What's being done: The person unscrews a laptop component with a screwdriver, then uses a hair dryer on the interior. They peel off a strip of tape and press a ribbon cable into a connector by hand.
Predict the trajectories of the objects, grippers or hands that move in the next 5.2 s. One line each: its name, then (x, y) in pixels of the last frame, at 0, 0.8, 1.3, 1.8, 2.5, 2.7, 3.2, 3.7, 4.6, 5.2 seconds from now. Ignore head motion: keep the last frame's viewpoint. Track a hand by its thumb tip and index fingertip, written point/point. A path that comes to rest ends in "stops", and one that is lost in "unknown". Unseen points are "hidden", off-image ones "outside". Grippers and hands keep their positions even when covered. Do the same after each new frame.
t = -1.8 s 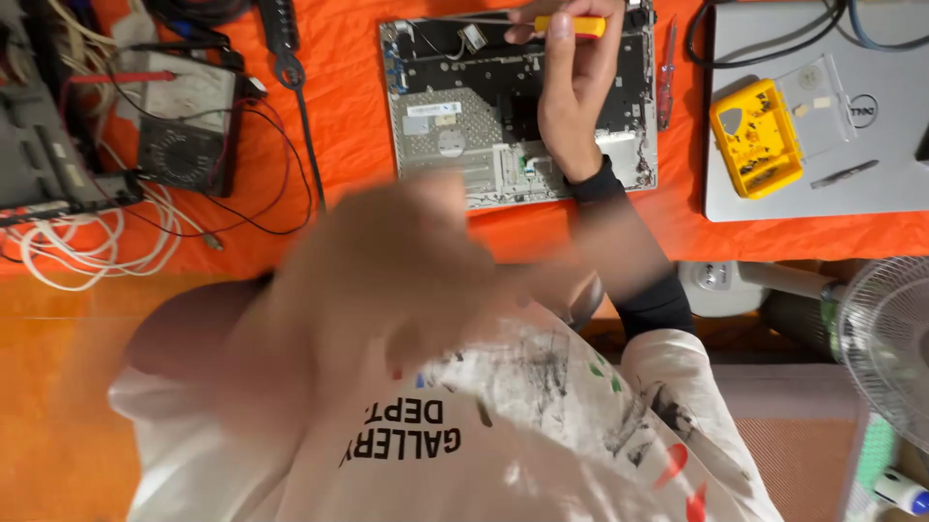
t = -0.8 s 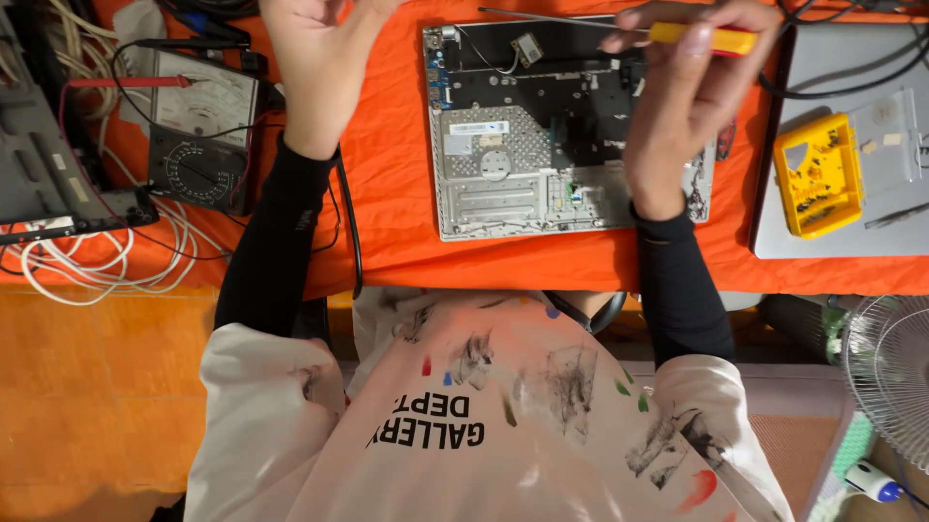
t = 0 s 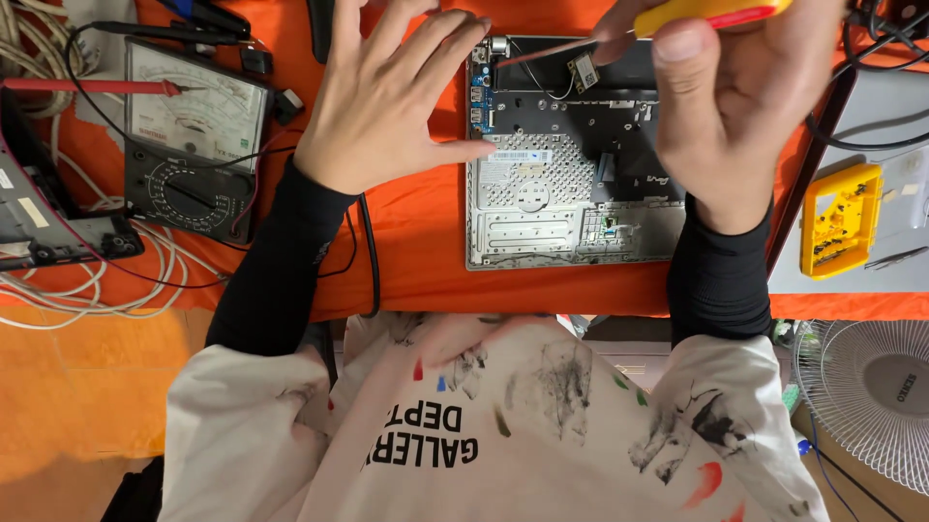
yellow-handled screwdriver: (660, 20) (625, 37) (609, 39) (583, 18) (589, 86) (591, 106) (564, 96) (539, 87) hidden hidden
left hand: (472, 148)/(459, 26) (469, 133)/(463, 40) (474, 135)/(465, 42) (486, 135)/(483, 38) (476, 138)/(460, 45) (463, 176)/(452, 149) outside outside (585, 521)/(587, 493) (680, 193)/(719, 187)
right hand: (680, 39)/outside (616, 55)/(628, 25) (589, 55)/(615, 28) (549, 51)/outside (558, 95)/(549, 43) (570, 117)/(565, 58) (540, 148)/(535, 117) (543, 105)/(532, 64) (553, 104)/(544, 61) (582, 94)/(591, 69)

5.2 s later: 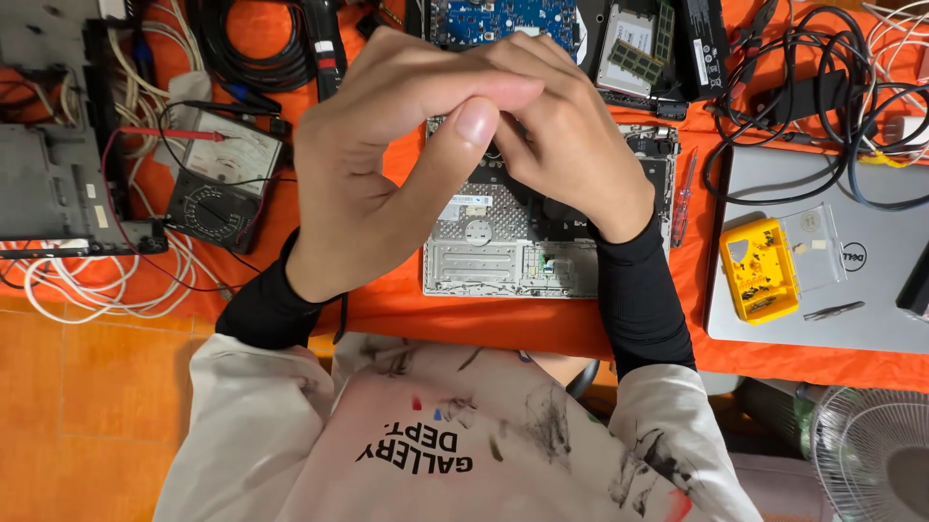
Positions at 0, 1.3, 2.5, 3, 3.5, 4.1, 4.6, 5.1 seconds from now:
left hand: (485, 112)/(505, 103) (406, 88)/(407, 81) (440, 195)/(436, 128) stops
right hand: (484, 111)/(481, 89) (447, 153)/(430, 96) (488, 112)/(472, 104) (506, 103)/(501, 98) (463, 124)/(467, 102) (465, 123)/(465, 101) (452, 124)/(463, 107) (477, 117)/(463, 93)

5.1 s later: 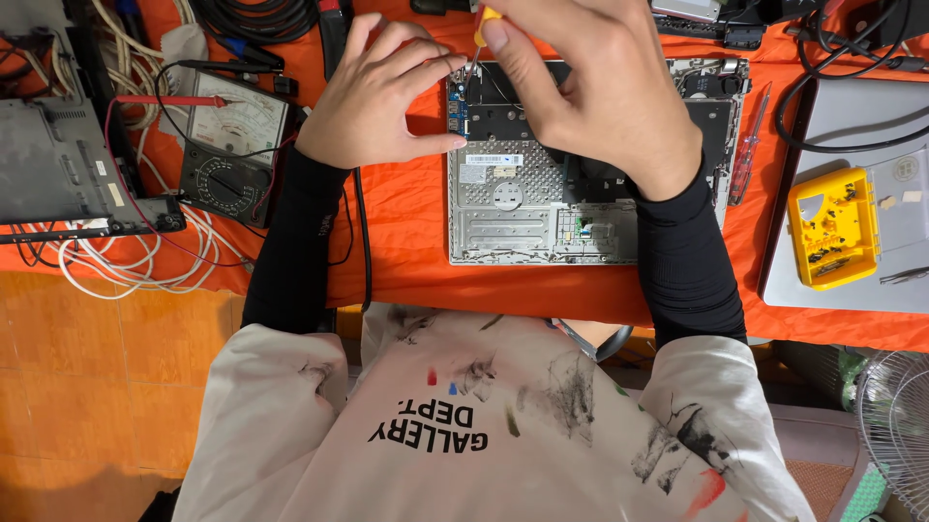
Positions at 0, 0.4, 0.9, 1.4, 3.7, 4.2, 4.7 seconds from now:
yellow-handled screwdriver: (485, 29) (491, 24) (480, 25) (485, 25) outside hidden hidden
left hand: (456, 145)/(452, 60) (450, 131)/(459, 67) (455, 121)/(456, 64) (460, 118)/(448, 54) unknown
right hand: (499, 46)/(482, 14) (492, 38)/(474, 4) (492, 40)/(462, 2) (477, 39)/outside outside outside outside

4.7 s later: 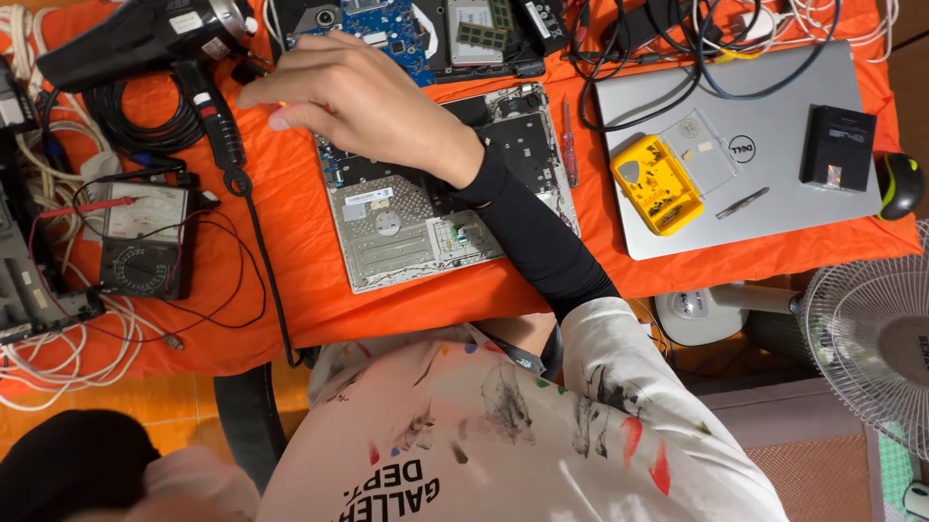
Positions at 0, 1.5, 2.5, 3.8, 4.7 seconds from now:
left hand: outside/(218, 389) outside/(243, 490) outside/(365, 518) (376, 318)/(375, 284) (306, 165)/(391, 140)
right hand: (270, 126)/(246, 97) (279, 131)/(251, 103) (289, 120)/(250, 104) (295, 130)/(253, 101) (300, 160)/(275, 122)

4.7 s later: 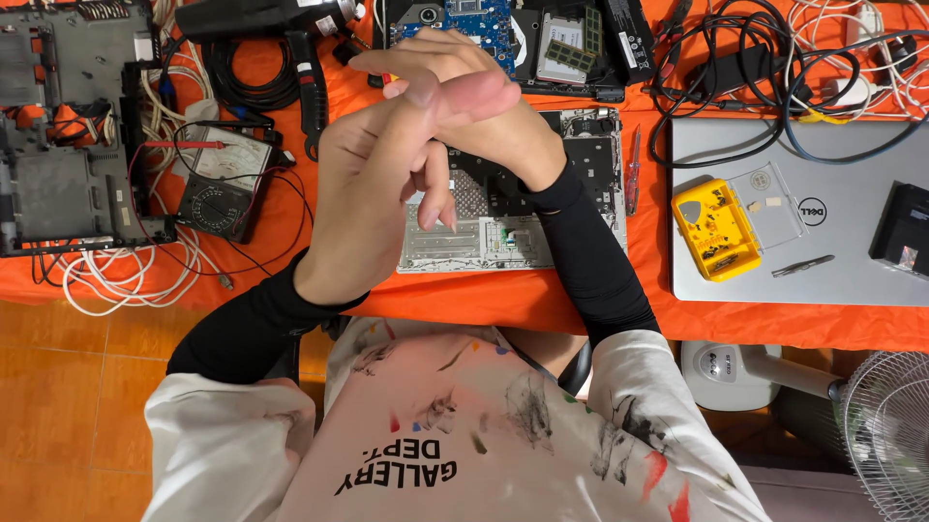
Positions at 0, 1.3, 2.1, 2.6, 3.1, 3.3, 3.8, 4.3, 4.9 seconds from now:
yellow-handled screwdriver: (395, 80) (401, 69) (395, 59) (409, 66) (417, 78) (419, 82) (418, 88) (428, 82) (429, 77)
left hand: (414, 99)/(487, 99) (197, 438)/(160, 438) (282, 212)/(281, 230) (362, 54)/(366, 51) (435, 169)/(427, 94) (433, 167)/(431, 103) (436, 161)/(432, 113) (435, 162)/(436, 109) (438, 161)/(428, 113)
right hand: (386, 117)/(374, 76) (390, 84)/(367, 50) (389, 74)/(371, 46) (399, 88)/(380, 54) (414, 95)/(391, 59) (426, 90)/(398, 60) (430, 98)/(391, 68) (434, 94)/(405, 53) (440, 91)/(405, 37)

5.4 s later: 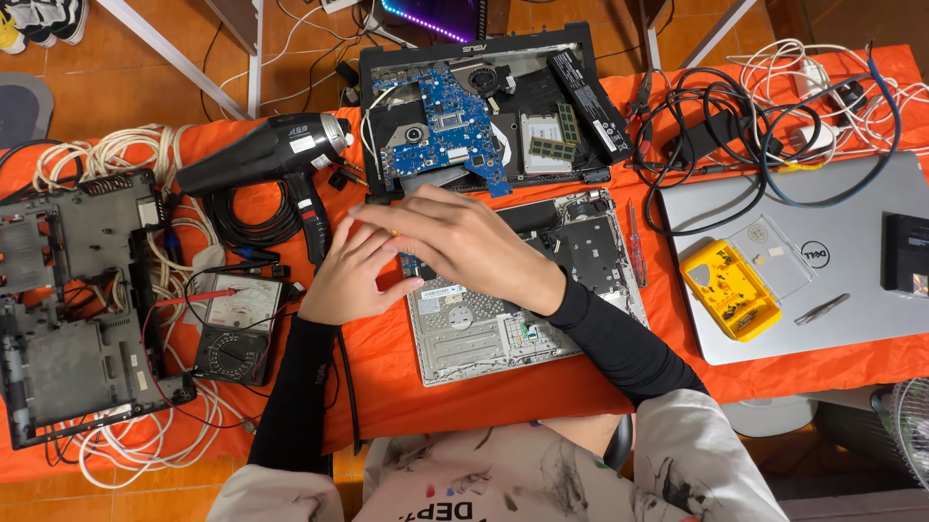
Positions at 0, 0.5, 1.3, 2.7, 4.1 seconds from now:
yellow-handled screwdriver: (395, 235) (446, 194) (649, 326) (653, 345) hidden
left hand: (423, 284)/(404, 238) (416, 287)/(408, 229) (418, 298)/(404, 229) (407, 264)/(398, 224) (411, 293)/(387, 226)
right hand: (397, 246)/(365, 208) (432, 221)/(413, 162) (639, 288)/(644, 268) (642, 313)/(636, 295) (655, 314)/(650, 296)

